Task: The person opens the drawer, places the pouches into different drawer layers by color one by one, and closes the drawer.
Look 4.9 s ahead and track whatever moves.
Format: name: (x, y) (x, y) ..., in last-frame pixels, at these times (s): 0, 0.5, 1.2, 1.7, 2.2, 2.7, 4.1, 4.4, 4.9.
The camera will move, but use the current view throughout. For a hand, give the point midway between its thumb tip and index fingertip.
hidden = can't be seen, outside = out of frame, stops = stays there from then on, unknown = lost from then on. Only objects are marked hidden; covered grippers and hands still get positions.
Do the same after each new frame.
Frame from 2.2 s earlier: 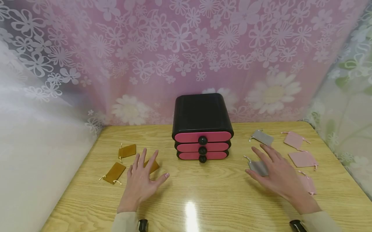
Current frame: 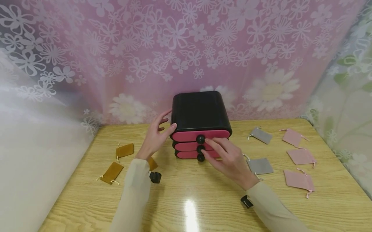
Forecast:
pink drawer with black knob: (201, 135) (201, 135) (200, 135) (200, 137) (201, 139) (202, 141) (202, 147) stops
right hand: (208, 147) (203, 143) (201, 141) (201, 143) (202, 146) (202, 150) (204, 164) (204, 165) (206, 168)

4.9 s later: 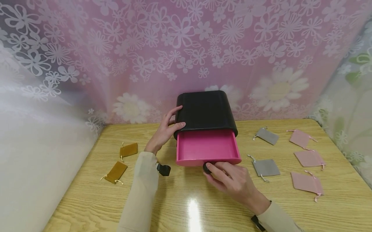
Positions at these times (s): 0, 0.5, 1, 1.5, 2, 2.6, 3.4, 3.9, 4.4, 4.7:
right hand: (211, 170) (214, 173) (229, 177) (250, 170) (258, 165) (267, 163) (270, 168) (272, 166) (274, 164) (275, 160)

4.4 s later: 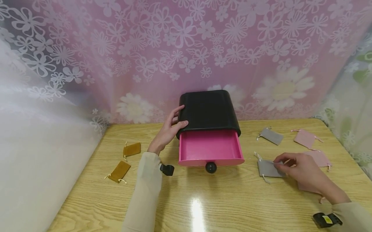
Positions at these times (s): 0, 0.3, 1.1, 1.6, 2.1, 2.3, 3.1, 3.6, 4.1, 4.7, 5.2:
gray drawstring pouch: (271, 169) (270, 165) (267, 148) (255, 140) (242, 138) (237, 138) (225, 141) (220, 144) (217, 147) (220, 149) (220, 149)
right hand: (278, 164) (279, 160) (278, 144) (266, 137) (254, 136) (249, 136) (234, 138) (227, 139) (223, 143) (228, 141) (241, 135)

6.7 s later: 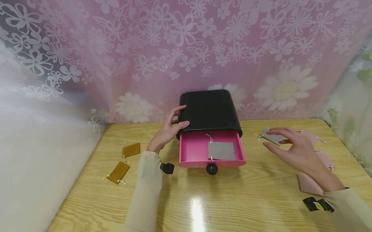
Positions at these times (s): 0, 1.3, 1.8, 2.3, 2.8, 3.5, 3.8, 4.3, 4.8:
right hand: (269, 139) (274, 131) (277, 133) (278, 136) (279, 137) (278, 138) (279, 138) (279, 139) (277, 142)

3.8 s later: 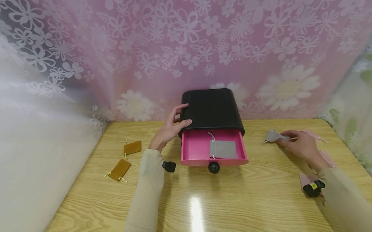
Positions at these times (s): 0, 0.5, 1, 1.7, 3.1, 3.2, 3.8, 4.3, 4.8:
gray drawstring pouch: (277, 137) (275, 138) (273, 140) (269, 138) (260, 135) (257, 136) (245, 139) (235, 141) (227, 142)
right hand: (281, 138) (281, 139) (279, 141) (277, 140) (269, 139) (267, 139) (253, 141) (244, 145) (235, 145)

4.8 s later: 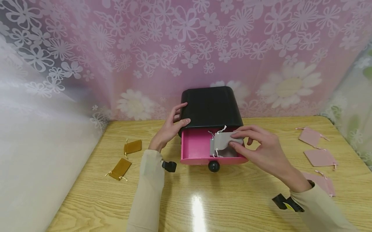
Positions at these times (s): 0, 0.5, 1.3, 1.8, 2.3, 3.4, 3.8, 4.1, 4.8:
right hand: (235, 143) (229, 145) (236, 143) (239, 145) (243, 151) (233, 172) (224, 173) (222, 172) (220, 169)

